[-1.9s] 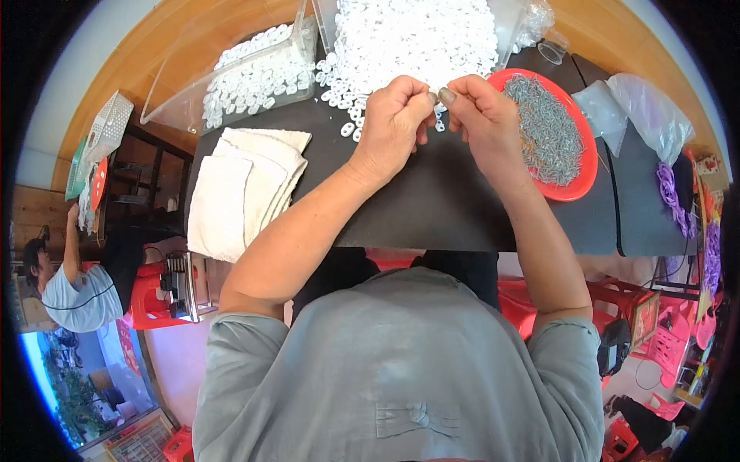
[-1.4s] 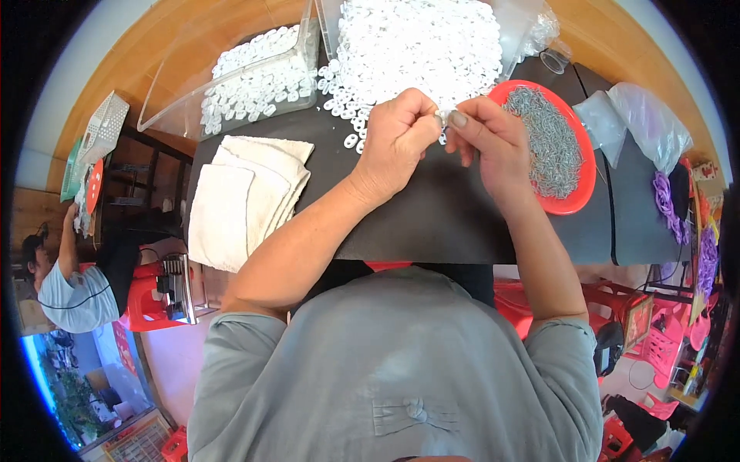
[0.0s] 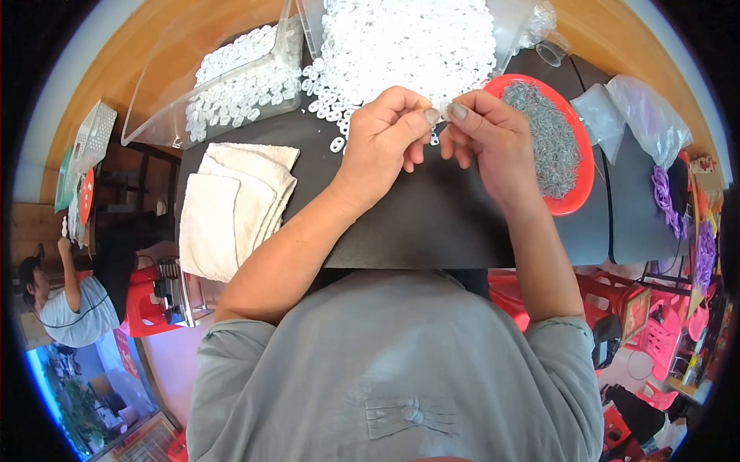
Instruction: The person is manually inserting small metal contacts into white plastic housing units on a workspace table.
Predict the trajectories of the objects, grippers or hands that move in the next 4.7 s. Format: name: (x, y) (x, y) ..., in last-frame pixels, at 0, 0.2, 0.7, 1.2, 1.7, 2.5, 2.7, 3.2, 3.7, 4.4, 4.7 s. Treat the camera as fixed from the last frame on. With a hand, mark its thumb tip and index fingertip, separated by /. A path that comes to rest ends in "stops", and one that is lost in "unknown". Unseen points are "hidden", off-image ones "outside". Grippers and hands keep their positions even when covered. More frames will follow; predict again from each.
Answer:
white plastic housing assembly: (443, 112) (449, 118) (440, 128) (439, 140) (437, 115) (418, 111) (424, 113) (435, 116) (431, 122) (430, 117) (428, 116)
left hand: (430, 116)/(433, 119) (445, 132)/(447, 108) (451, 146)/(448, 122) (449, 156)/(443, 131) (437, 123)/(435, 118) (417, 114)/(420, 124) (423, 114)/(425, 125) (432, 118)/(432, 124) (431, 122)/(428, 131) (426, 116)/(425, 127) (425, 115)/(424, 125)
right hand: (455, 104)/(447, 118) (462, 108)/(453, 122) (451, 119)/(445, 136) (451, 130)/(446, 149) (449, 114)/(444, 125) (463, 109)/(458, 110) (455, 113)/(452, 100) (451, 117)/(452, 110) (448, 125)/(448, 118) (448, 117)/(446, 111) (453, 112)/(446, 98)

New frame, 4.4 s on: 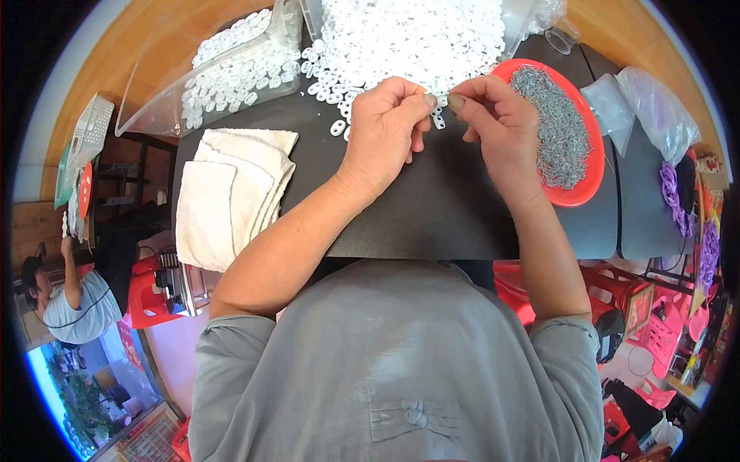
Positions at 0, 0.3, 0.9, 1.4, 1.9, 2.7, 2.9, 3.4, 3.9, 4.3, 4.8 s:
white plastic housing assembly: (437, 99) (435, 98) (436, 99) (443, 98) (440, 106) (447, 105) (447, 103) (444, 119) (440, 125) (444, 100) (434, 104)
left hand: (432, 99)/(431, 110) (431, 97)/(430, 108) (432, 98)/(434, 107) (433, 97)/(434, 103) (437, 103)/(436, 114) (451, 122)/(446, 93) (453, 123)/(448, 91) (461, 141)/(454, 110) (453, 141)/(441, 122) (435, 102)/(434, 102) (427, 105)/(429, 113)
right hand: (456, 100)/(453, 93) (461, 95)/(453, 80) (454, 98)/(447, 82) (456, 91)/(446, 93) (450, 92)/(444, 103) (460, 97)/(451, 110) (458, 95)/(450, 113) (455, 108)/(451, 129) (451, 114)/(448, 135) (460, 91)/(454, 105) (445, 101)/(441, 105)

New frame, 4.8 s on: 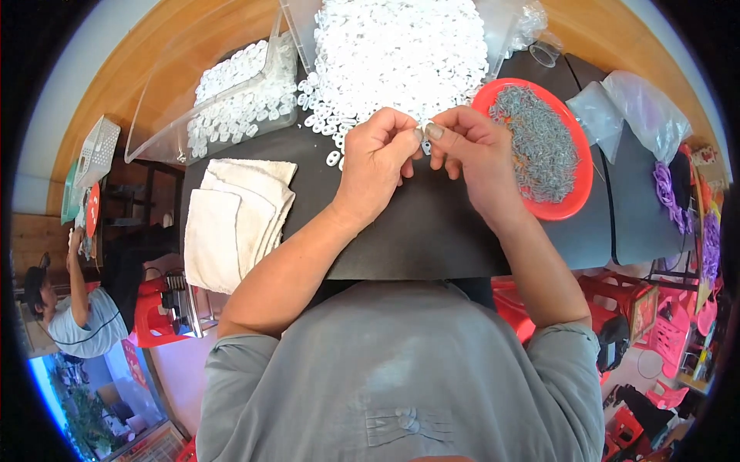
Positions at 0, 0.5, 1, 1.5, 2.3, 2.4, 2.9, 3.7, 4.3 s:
white plastic housing assembly: (422, 131) (421, 130) (404, 119) (418, 125) (427, 129) (426, 133) (423, 125) stops
right hand: (432, 127)/(428, 131) (432, 125)/(428, 132) (446, 120)/(441, 127) (443, 128)/(441, 118) (442, 131)/(444, 125) (439, 138)/(438, 131) (451, 120)/(445, 110) (442, 124)/(436, 110) (443, 122)/(430, 114)

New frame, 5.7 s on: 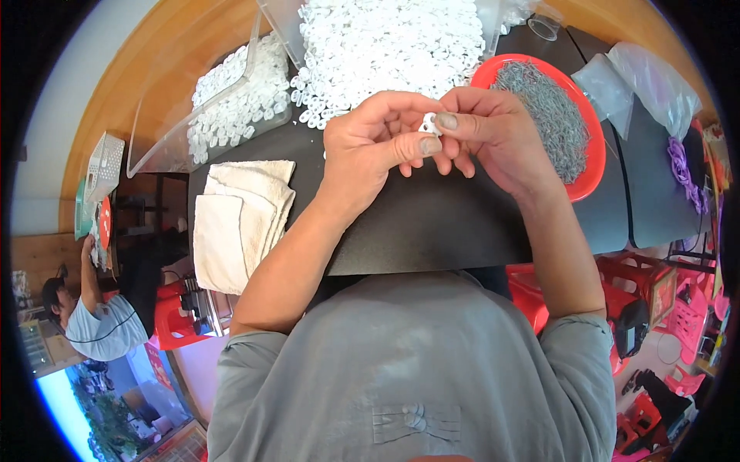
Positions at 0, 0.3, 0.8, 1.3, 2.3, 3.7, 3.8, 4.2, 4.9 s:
white plastic housing assembly: (429, 124) (426, 133) (425, 135) (424, 111) (373, 89) (289, 95) (288, 95) (305, 82) (340, 59)
white oval plastic piece: hidden hidden hidden (425, 136) (401, 153) (346, 150) (346, 147) (349, 149) (364, 147)
left hand: (432, 135)/(427, 111) (434, 147)/(432, 119) (436, 150)/(429, 124) (418, 119)/(418, 118) (365, 87)/(374, 94) (285, 92)/(291, 107) (282, 93)/(289, 107) (285, 126)/(286, 126) (338, 64)/(344, 76)
right hand: (441, 113)/(438, 129) (437, 122)/(441, 142) (435, 127)/(440, 152) (438, 106)/(435, 115) (409, 158)/(408, 148) (353, 142)/(349, 137) (357, 142)/(352, 139) (355, 144)/(357, 139) (374, 146)/(377, 137)

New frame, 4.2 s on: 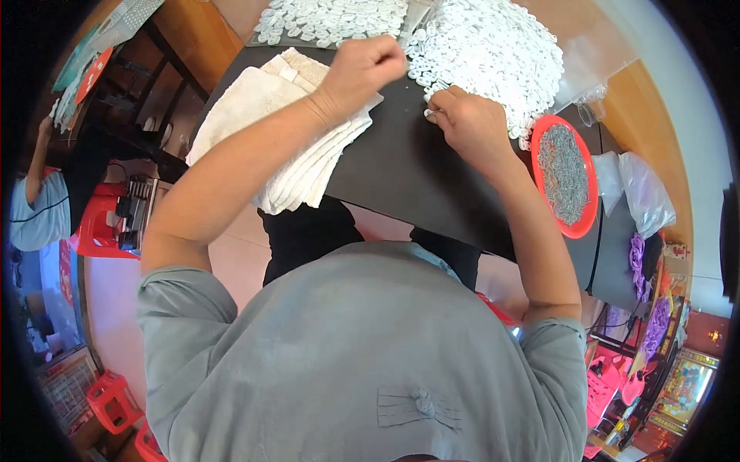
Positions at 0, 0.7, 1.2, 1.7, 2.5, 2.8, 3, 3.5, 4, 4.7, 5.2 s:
white plastic housing assembly: (464, 44) (497, 51) (489, 75) (482, 84) (495, 101) (494, 101) (496, 104) (493, 103) (506, 116) stops
white oval plastic piece: (429, 113) (441, 119) (453, 124) (456, 121) (491, 107) (503, 103) (500, 105) hidden hidden hidden hidden
left hand: (407, 60)/(401, 60) (495, 52)/(489, 62) (481, 67)/(483, 73) (473, 77)/(478, 85) (488, 94)/(489, 99) (488, 94)/(488, 99) (491, 98)/(491, 103) (484, 94)/(485, 100) (506, 126)/(512, 108) (506, 132)/(505, 109) (513, 142)/(514, 117)
right hand: (435, 113)/(438, 110) (447, 124)/(453, 119) (456, 128)/(453, 125) (458, 125)/(456, 117) unknown

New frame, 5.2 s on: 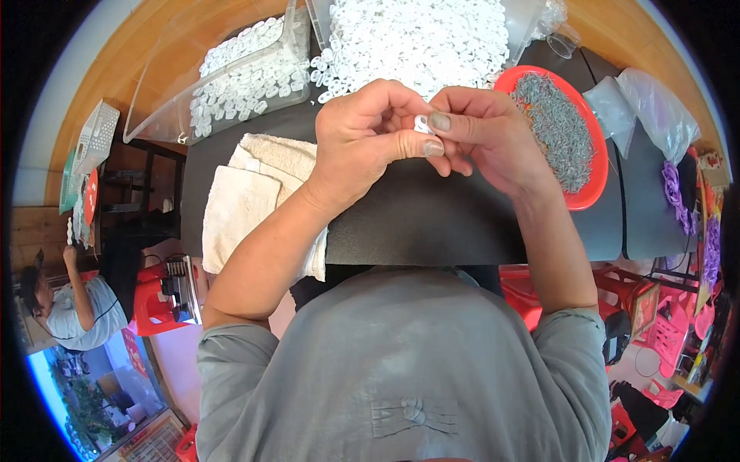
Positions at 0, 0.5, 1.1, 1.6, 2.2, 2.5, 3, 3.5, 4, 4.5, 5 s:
white oval plastic piece: hidden hidden hidden hidden hidden (355, 27) (384, 27) (423, 31) (434, 75) (411, 124) (408, 163)
left hand: (440, 147)/(433, 112) (433, 132)/(419, 112) (328, 74)/(325, 64) (346, 138)/(337, 128) (392, 115)/(387, 102) (398, 123)/(397, 114) (371, 110)/(369, 104) (308, 120)/(310, 118) (344, 120)/(352, 108) (367, 127)/(365, 120) (372, 152)/(371, 145)
right hand: (433, 114)/(432, 132) (430, 114)/(426, 133) (489, 59)/(478, 69) (474, 79)/(484, 89) (382, 76)/(372, 60) (361, 35)/(349, 27) (355, 34)/(351, 27) (432, 29)/(423, 29) (446, 74)/(437, 70) (425, 121)/(418, 115) (424, 164)/(422, 159)

